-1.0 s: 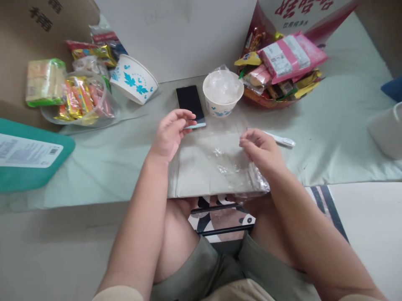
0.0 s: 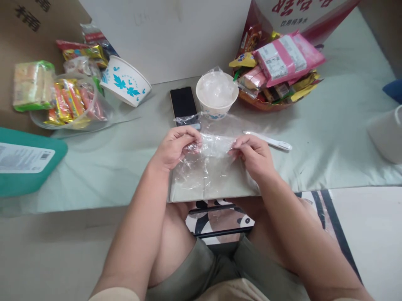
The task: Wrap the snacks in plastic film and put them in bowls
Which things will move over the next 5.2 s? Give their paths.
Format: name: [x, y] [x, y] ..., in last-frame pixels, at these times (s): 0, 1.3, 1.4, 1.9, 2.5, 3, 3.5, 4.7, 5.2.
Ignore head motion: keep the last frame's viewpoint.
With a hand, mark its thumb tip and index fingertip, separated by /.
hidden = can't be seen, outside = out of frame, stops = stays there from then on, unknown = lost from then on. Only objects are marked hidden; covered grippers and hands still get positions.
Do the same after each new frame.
clear plastic film sheet: [212, 150] [217, 137] [218, 137] [214, 149] [224, 147] [222, 148] [200, 123] hidden hidden
left hand: [199, 138]/[197, 141] [205, 146]/[203, 136] [203, 144]/[201, 135] [197, 132]/[196, 141] [212, 142]/[207, 132] [222, 136]/[222, 136] [197, 123]/[185, 126] [232, 108]/[222, 109] [256, 51]/[249, 45]
right hand: [234, 145]/[234, 148] [230, 142]/[230, 140] [233, 140]/[231, 136] [238, 139]/[242, 143] [230, 148]/[237, 150] [225, 149]/[231, 137] [233, 143]/[232, 143] [258, 114]/[260, 97] [283, 109]/[282, 111]

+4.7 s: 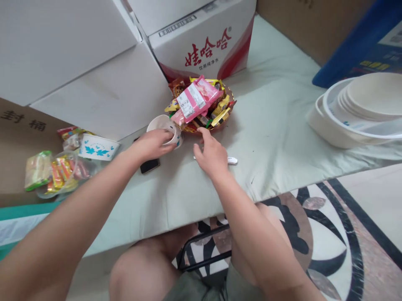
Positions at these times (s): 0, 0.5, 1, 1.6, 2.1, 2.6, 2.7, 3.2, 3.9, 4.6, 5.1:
leaf-print paper bowl stuffed with film: [163, 130] [163, 130] [163, 130] [163, 130] [163, 130] [163, 130] [163, 130] [163, 130] [163, 130] [163, 130] [170, 142]
brown basket of snacks: [201, 105] [208, 112] [221, 105] [222, 103] [220, 104] [224, 105] [227, 103] [282, 69] [295, 24] [290, 26] [290, 26]
left hand: [177, 146]/[172, 147] [178, 101]/[172, 99] [205, 86]/[202, 85] [213, 139]/[218, 102] [197, 142]/[196, 105] [209, 139]/[211, 103] [210, 137]/[215, 101] [262, 110]/[270, 68] [294, 61]/[286, 24] [261, 80]/[266, 49] [181, 149]/[172, 129]
right hand: [196, 146]/[197, 130] [212, 137]/[214, 138] [215, 136]/[217, 127] [221, 135]/[222, 127] [214, 138]/[213, 133] [226, 131]/[224, 134] [229, 130]/[228, 128] [264, 130]/[263, 128] [258, 128]/[256, 131] [285, 128]/[270, 116] [222, 136]/[220, 130]

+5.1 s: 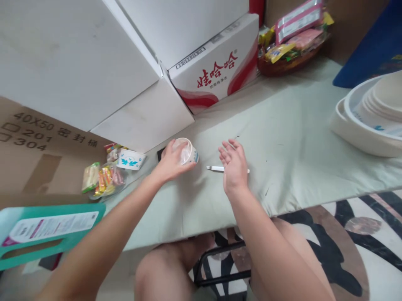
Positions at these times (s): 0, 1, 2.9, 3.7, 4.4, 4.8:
leaf-print paper bowl stuffed with film: [185, 153] [306, 75] hidden hidden hidden hidden
empty leaf-print paper bowl: [131, 160] [131, 160] [131, 160] [117, 165] [154, 161] [185, 158]
left hand: [193, 160]/[187, 142] [305, 93]/[309, 67] [155, 186]/[153, 176] [132, 189]/[128, 192] [119, 196]/[116, 197] [118, 199]/[115, 201]
right hand: [230, 148]/[229, 141] [292, 101]/[301, 89] [217, 136]/[216, 138] [119, 170]/[107, 166] unknown

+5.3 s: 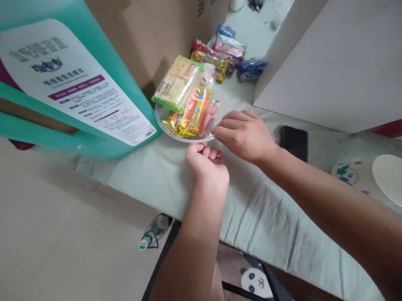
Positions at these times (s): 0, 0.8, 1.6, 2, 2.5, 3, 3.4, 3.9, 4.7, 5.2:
clear plastic bowl: [192, 115] [287, 126] [394, 236] [355, 221] [355, 221] outside outside stops
pink snack packet: [210, 116] hidden [266, 132] [255, 138] [284, 138] [312, 151] [328, 172] [324, 174] [334, 196] [335, 187]
clear plastic film wrapper: hidden hidden [274, 134] [274, 143] [324, 149] [357, 165] [376, 188] [369, 185] [368, 205] [373, 198]
white utility knife: [366, 224] [366, 224] [366, 224] [366, 224] [366, 224] [366, 224] [366, 224] [355, 217] [379, 241] [381, 239]
left hand: [206, 145]/[200, 151] [204, 142]/[201, 148] [273, 150]/[265, 136] [269, 145]/[263, 143] [317, 163]/[312, 159] [346, 183]/[355, 167] [371, 209]/[365, 178] [392, 186]/[355, 173] [379, 229]/[355, 194] [378, 225]/[368, 187]
right hand: [217, 131]/[216, 137] [321, 133]/[300, 148] [399, 281]/outside [372, 271]/[393, 262] [376, 254]/outside outside outside [372, 230]/[365, 225] outside/[367, 239] [398, 241]/[352, 237]

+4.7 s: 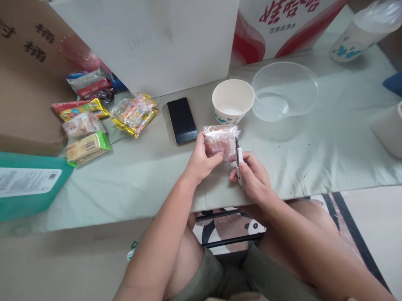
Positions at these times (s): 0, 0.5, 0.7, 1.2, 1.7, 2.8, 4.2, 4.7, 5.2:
pink snack packet: [220, 142] [216, 135] [185, 127] [225, 147] [218, 152] [225, 162] [229, 156] [230, 161] [230, 169]
clear plastic film wrapper: [220, 140] [216, 134] [186, 125] [228, 147] [218, 152] [217, 161] [224, 155] [218, 161] [209, 160]
white utility knife: [239, 160] [235, 158] [221, 158] [255, 138] [263, 147] stops
left hand: [227, 153]/[216, 135] [224, 151]/[214, 127] [203, 139]/[190, 117] [234, 159]/[214, 137] [220, 159]/[216, 142] [179, 152]/[180, 146] [181, 139]/[182, 146] [175, 141]/[175, 153] unknown
right hand: [238, 160]/[234, 163] [231, 156]/[226, 167] [226, 162]/[222, 173] [259, 143]/[256, 134] [233, 164]/[222, 148] [261, 164]/[258, 170] [260, 151]/[257, 150] [258, 167]/[267, 172] [254, 186]/[259, 196]

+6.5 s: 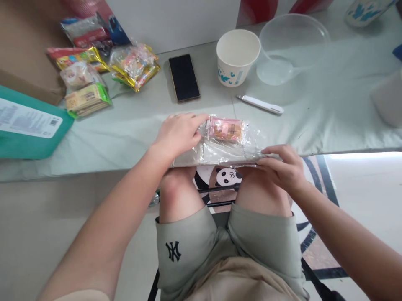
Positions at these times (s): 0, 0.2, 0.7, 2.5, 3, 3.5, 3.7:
pink snack packet: [225, 130] [225, 130] [225, 130] [235, 113] [239, 125] [275, 77] [295, 51]
clear plastic film wrapper: [223, 145] [221, 149] [208, 145] [218, 133] [206, 119] [216, 122] [219, 125]
left hand: [196, 131]/[207, 122] [200, 127]/[202, 121] [197, 120]/[200, 122] [221, 116]/[221, 96] [192, 91]/[190, 91] [188, 106]/[186, 109] [188, 105]/[188, 110]
right hand: [264, 159]/[257, 165] [271, 165]/[260, 168] [228, 157]/[216, 153] [222, 127]/[234, 92] [246, 115]/[233, 108] [290, 24]/outside [239, 109]/[242, 78]

